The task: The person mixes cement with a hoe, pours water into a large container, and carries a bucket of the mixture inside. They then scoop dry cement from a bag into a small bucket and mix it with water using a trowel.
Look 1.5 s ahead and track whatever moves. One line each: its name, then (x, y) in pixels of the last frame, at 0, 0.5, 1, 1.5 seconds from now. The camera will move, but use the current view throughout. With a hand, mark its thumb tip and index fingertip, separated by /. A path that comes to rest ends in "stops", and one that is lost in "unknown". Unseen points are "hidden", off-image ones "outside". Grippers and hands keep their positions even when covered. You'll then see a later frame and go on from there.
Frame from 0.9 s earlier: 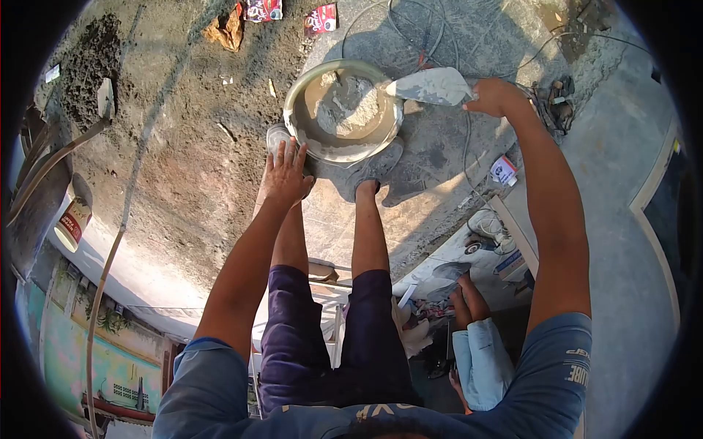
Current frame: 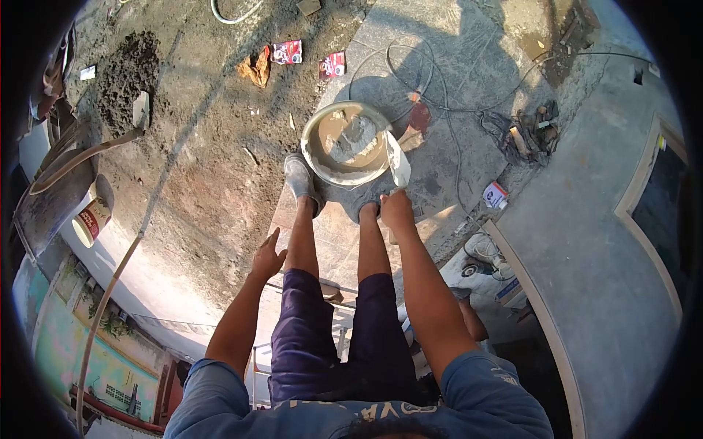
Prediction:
metal trowel with wooden handle: (398, 167) (380, 175) (375, 160) (363, 160)
left hand: (286, 252)/(276, 227) (291, 262)/(278, 239) (297, 276)/(283, 255) (293, 273)/(279, 253)
right hand: (380, 195)/(392, 195) (370, 218)/(376, 210) (352, 191)/(362, 190) (349, 193)/(359, 190)

